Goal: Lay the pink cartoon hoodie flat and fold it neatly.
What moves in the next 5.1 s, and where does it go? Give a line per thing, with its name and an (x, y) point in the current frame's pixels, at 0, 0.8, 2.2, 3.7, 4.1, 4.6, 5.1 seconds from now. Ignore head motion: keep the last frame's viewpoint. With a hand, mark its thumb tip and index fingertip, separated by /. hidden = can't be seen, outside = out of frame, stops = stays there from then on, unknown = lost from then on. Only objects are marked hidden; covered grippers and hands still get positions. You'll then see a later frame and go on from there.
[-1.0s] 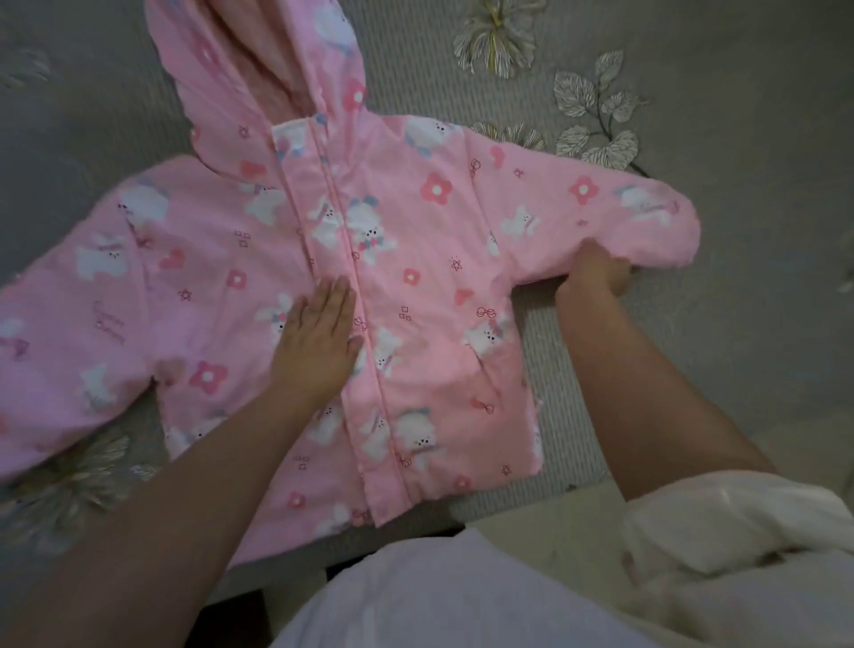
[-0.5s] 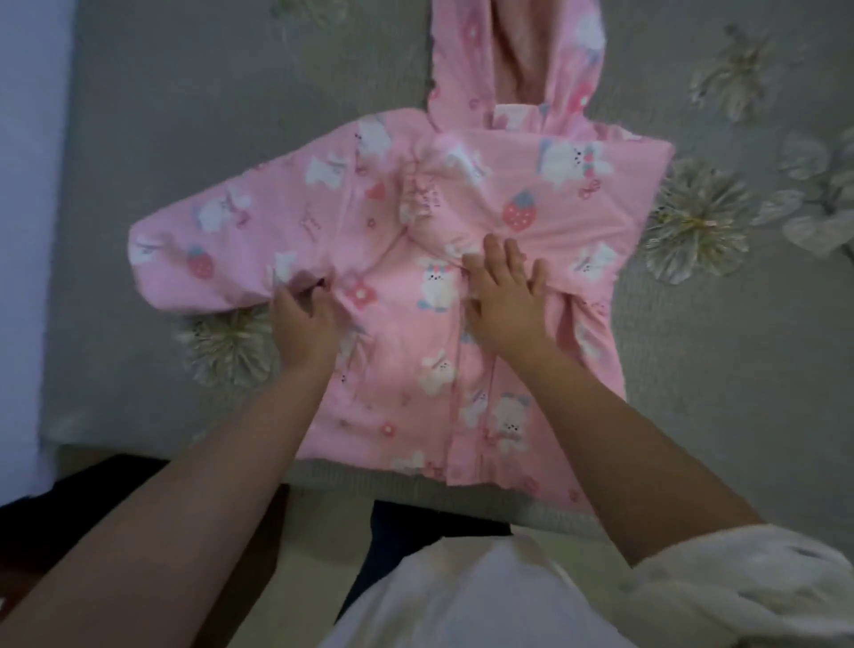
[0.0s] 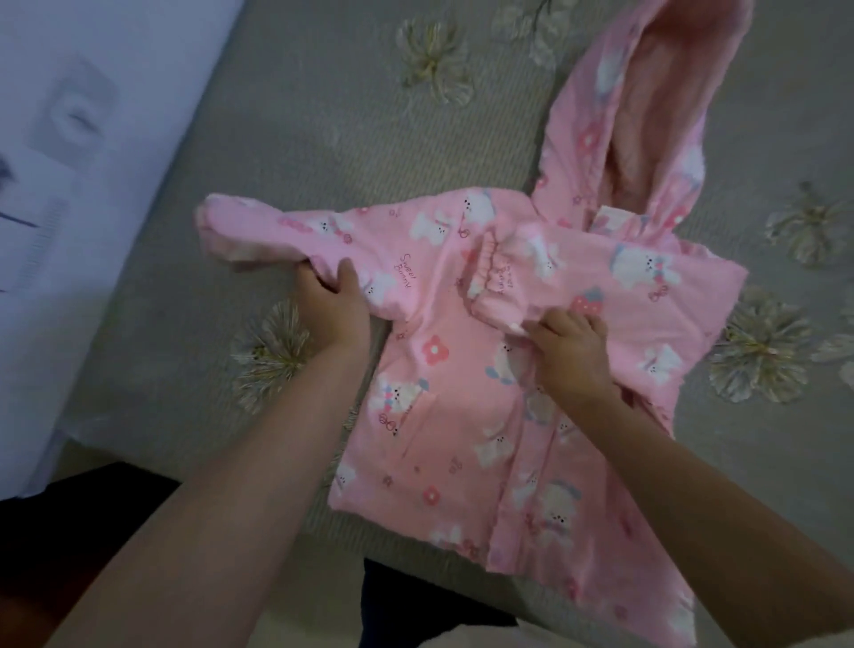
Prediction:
pink cartoon hoodie: (554, 354) (575, 350) (583, 398) (508, 506) (517, 513) (535, 502) (568, 532)
left hand: (337, 261)/(318, 259) (566, 265)/(565, 248) (549, 426)/(558, 417) (431, 513)/(450, 458) (456, 571)/(471, 539) (475, 535)/(486, 499) (478, 570)/(500, 524)
right hand: (539, 354)/(532, 336) (732, 216)/(718, 207) (743, 353)/(714, 335) (503, 625)/(515, 546) (533, 574)/(523, 555) (546, 566)/(542, 511) (557, 631)/(564, 582)

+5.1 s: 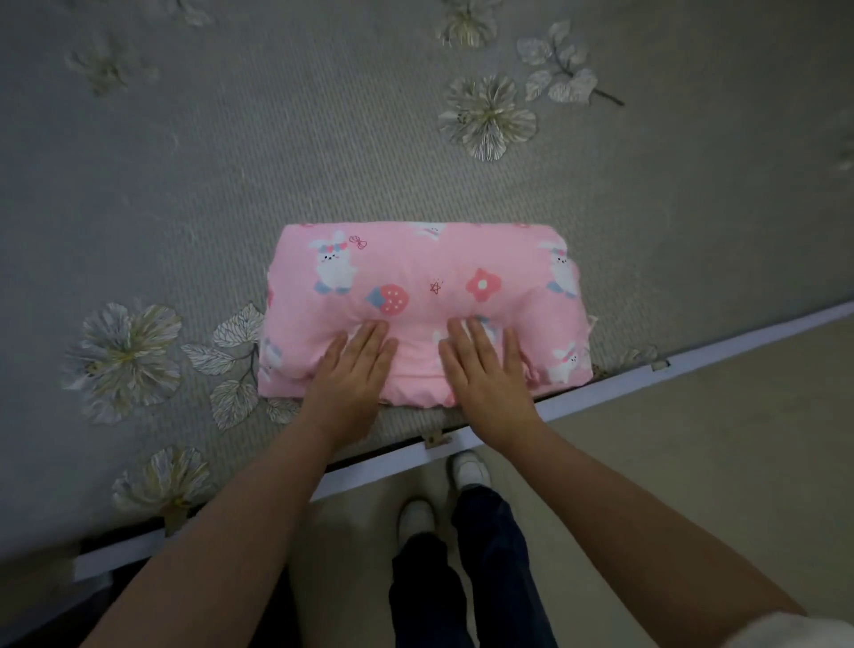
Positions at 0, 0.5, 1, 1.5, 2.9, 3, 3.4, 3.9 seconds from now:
pink cartoon hoodie: (424, 310) (432, 308) (467, 251) outside hidden hidden hidden outside
left hand: (369, 382)/(378, 347) (381, 355)/(383, 352) (371, 334)/(398, 295) outside unknown
right hand: (472, 391)/(458, 355) (457, 352)/(450, 347) (522, 299)/(515, 287) outside unknown

